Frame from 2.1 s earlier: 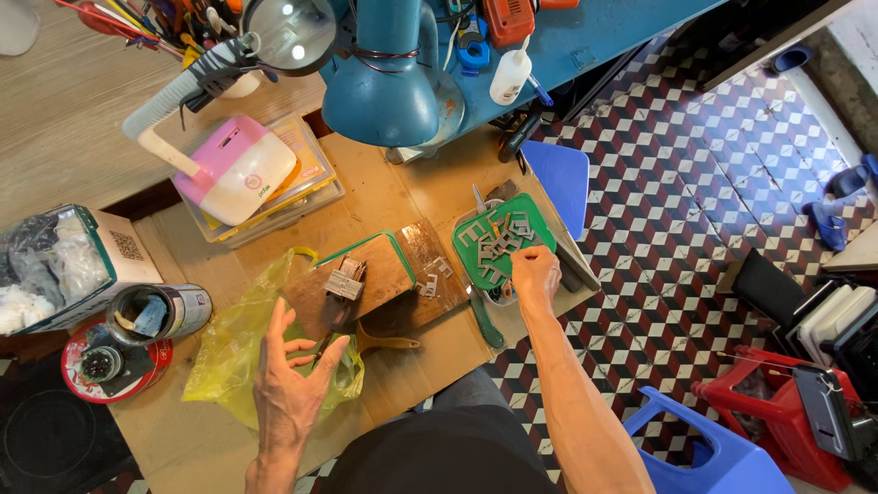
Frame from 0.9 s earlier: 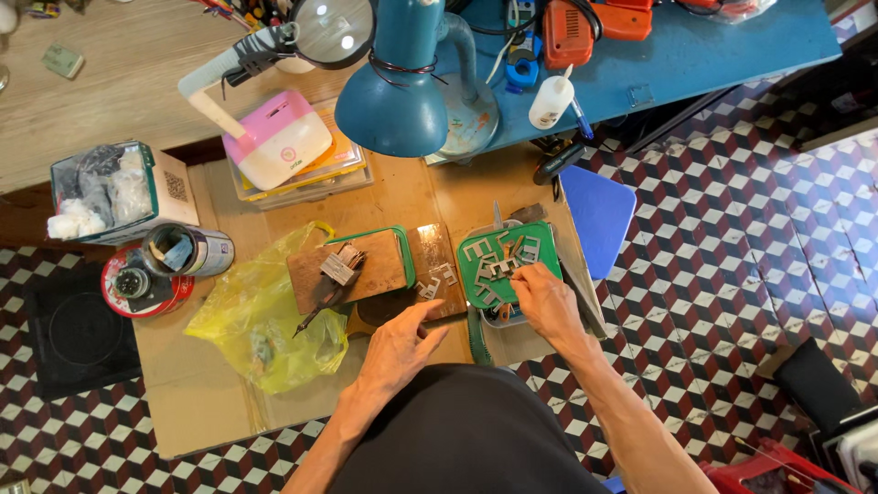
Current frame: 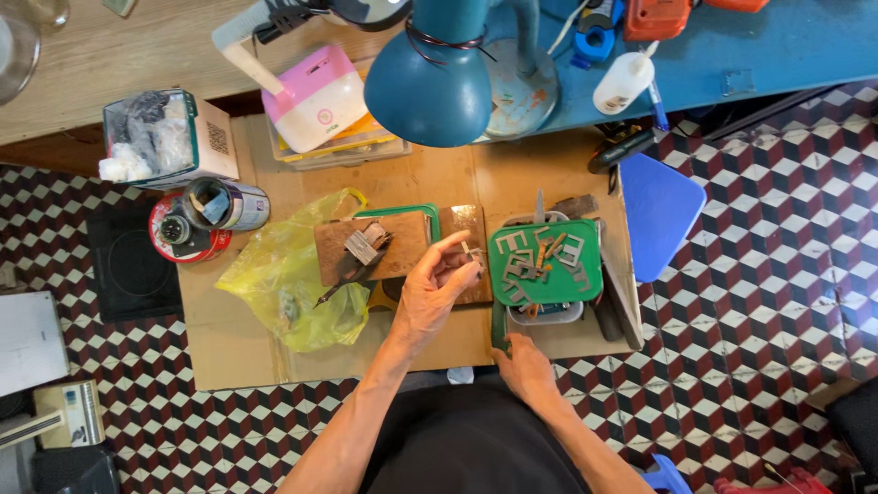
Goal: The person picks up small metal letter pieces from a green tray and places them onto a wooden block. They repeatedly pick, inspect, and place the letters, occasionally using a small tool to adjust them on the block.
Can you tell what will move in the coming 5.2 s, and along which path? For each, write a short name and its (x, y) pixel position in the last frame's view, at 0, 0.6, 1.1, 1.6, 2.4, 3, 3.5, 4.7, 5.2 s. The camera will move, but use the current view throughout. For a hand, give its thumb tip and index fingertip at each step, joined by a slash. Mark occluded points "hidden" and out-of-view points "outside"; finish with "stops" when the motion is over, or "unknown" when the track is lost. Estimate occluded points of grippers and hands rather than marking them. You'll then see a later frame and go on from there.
green utility knife: (499, 327) (512, 367) (465, 295) (443, 257) (444, 214) (459, 252) (457, 261) (454, 250) (444, 245)
E-shaped metal plate: (471, 254) (396, 221) (404, 203) (407, 190) (411, 188) (425, 198) (413, 199) (437, 188) hidden
left hand: (472, 270)/(467, 234) (373, 219)/(393, 203) (387, 195)/(401, 193) (391, 178)/(409, 179) (400, 180)/(414, 179) (423, 209)/(433, 180) (399, 179)/(418, 174) (422, 164)/(439, 176) (421, 178)/(427, 169)
right hand: (491, 349)/(508, 333) (521, 391)/(511, 365) (466, 285)/(464, 256) (435, 213)/(424, 188) (411, 195)/(415, 193) (422, 187)/(430, 209) (449, 205)/(437, 193) (451, 193)/(433, 179) (431, 192)/(420, 176)

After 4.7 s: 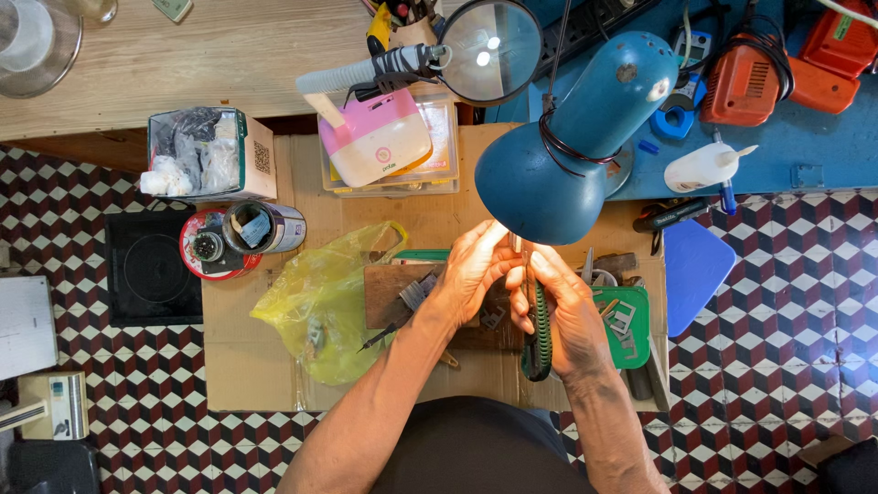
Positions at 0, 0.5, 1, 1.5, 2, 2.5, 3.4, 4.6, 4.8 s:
left hand: (505, 218)/(517, 229) (503, 233)/(504, 220) (503, 242)/(515, 218) (506, 239)/(519, 222) stops
right hand: (542, 260)/(518, 238) (524, 257)/(506, 233) (543, 250)/(519, 248) stops

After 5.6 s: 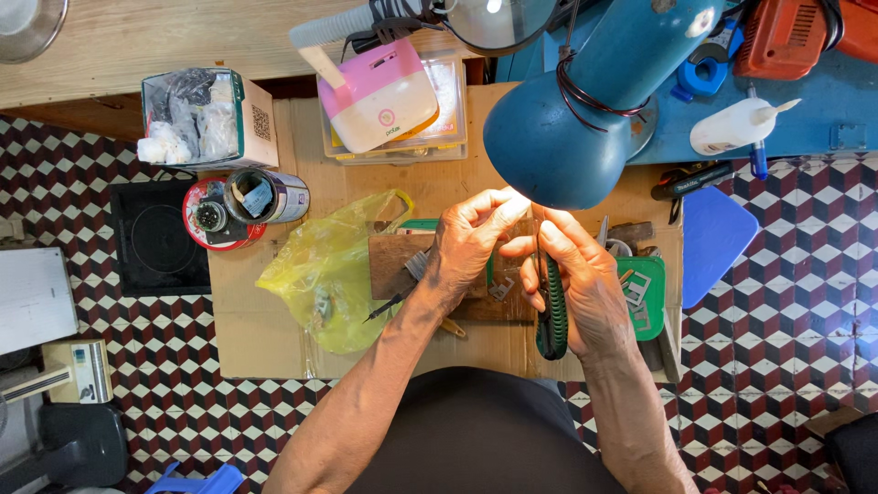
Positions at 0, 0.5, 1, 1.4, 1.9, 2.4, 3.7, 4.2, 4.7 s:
E-shaped metal plate: hidden (519, 203) (517, 202) (517, 212) (511, 215) (509, 228) (529, 208) stops
left hand: (518, 203)/(528, 201) (504, 197)/(519, 202) (499, 196)/(512, 179) (497, 204)/(504, 197) (494, 215)/(508, 199) (500, 208)/(518, 208) (516, 187)/(529, 189) stops
right hand: (551, 227)/(529, 199) (547, 231)/(524, 200) (544, 233)/(524, 200) (540, 223)/(515, 206) (536, 224)/(514, 202) (550, 225)/(521, 217) (551, 223)/(526, 200) (552, 224)/(528, 203) (548, 220)/(525, 208)

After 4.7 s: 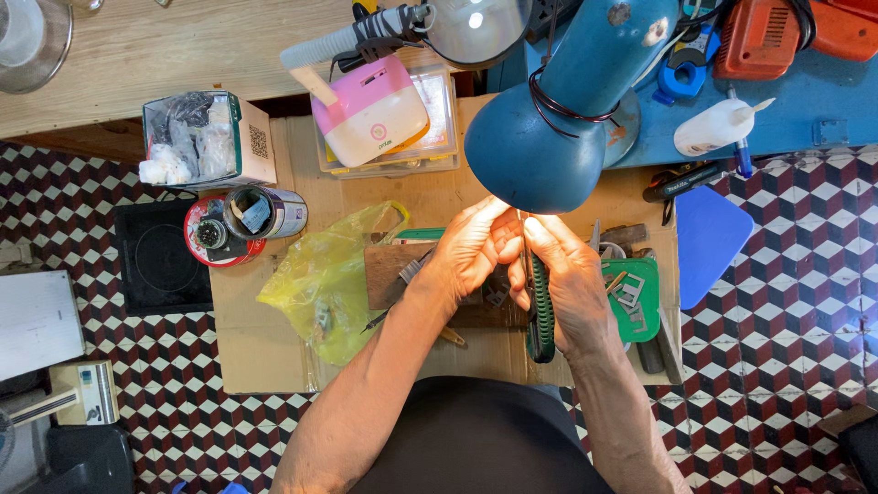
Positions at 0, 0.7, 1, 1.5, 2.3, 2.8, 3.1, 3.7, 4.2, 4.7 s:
green utility knife: (538, 296) (537, 296) (540, 297) (540, 299) (540, 299) (540, 299) (540, 299) (532, 302) (519, 313) (524, 317)
E-shaped metal plate: (519, 215) (518, 213) (518, 214) (517, 214) (514, 214) (513, 214) (513, 214) (507, 215) (503, 222) (508, 232)
left hand: (507, 192)/(519, 195) (504, 190)/(517, 191) (504, 191)/(517, 191) (503, 191)/(517, 191) (501, 193)/(512, 195) (499, 194)/(511, 195) (499, 193)/(511, 194) (495, 199)/(505, 191) (491, 209)/(501, 199) (493, 216)/(504, 205)
right hand: (534, 225)/(511, 213) (534, 224)/(511, 210) (537, 221)/(514, 221) (538, 223)/(515, 227) (535, 226)/(512, 223) (535, 227)/(510, 216) (535, 227)/(510, 216) (526, 245)/(511, 211) (518, 260)/(506, 230) (519, 263)/(510, 235)

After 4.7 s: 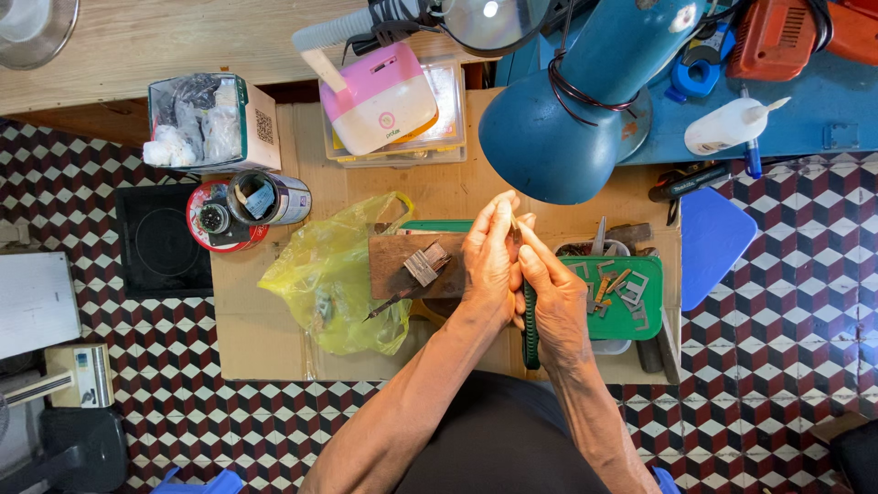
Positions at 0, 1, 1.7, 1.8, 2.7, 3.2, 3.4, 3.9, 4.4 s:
green utility knife: (530, 307) (532, 319) (536, 320) (537, 316) (515, 332) (510, 366) (519, 359) (526, 354) (534, 348)
E-shaped metal plate: (514, 224) (510, 245) (514, 233) (513, 229) (395, 233) (401, 305) (423, 313) (459, 357) (461, 289)
left hand: (500, 207)/(511, 196) (495, 222)/(516, 210) (522, 258)/(519, 200) (523, 259)/(519, 198) (375, 234)/(398, 205) (392, 293)/(411, 276) (410, 314)/(427, 296) (446, 361)/(446, 353) (432, 300)/(400, 249)
right hand: (527, 253)/(518, 226) (522, 279)/(516, 245) (530, 273)/(523, 239) (528, 269)/(520, 236) (511, 279)/(493, 257) (499, 318)/(491, 302) (509, 350)/(513, 335) (475, 365)/(474, 341) (472, 299)/(474, 294)

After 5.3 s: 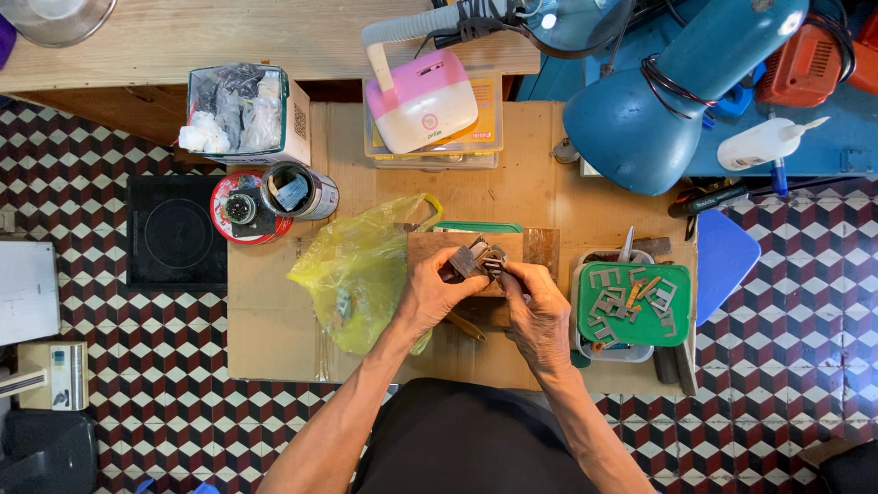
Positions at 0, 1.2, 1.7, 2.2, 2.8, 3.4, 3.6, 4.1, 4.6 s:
E-shaped metal plate: (492, 266) (469, 270) stops
E-shaped metal plate: (502, 270) (502, 270) (503, 261) (505, 264) (506, 263) (520, 261) stops
small transformer core: (469, 258) (434, 267) (449, 258) (457, 257) (461, 256) (456, 257) stops
left hand: (483, 281)/(474, 255) (442, 285)/(426, 248) (452, 278)/(440, 241) (461, 276)/(452, 239) stops
right hand: (504, 278)/(507, 265) (479, 273)/(479, 266) (510, 264)/(537, 253) (511, 266)/(527, 259) (509, 263)/(527, 258) (536, 318)/(537, 318) (523, 294)/(538, 286) (514, 295)/(530, 284) (514, 295)/(526, 289)

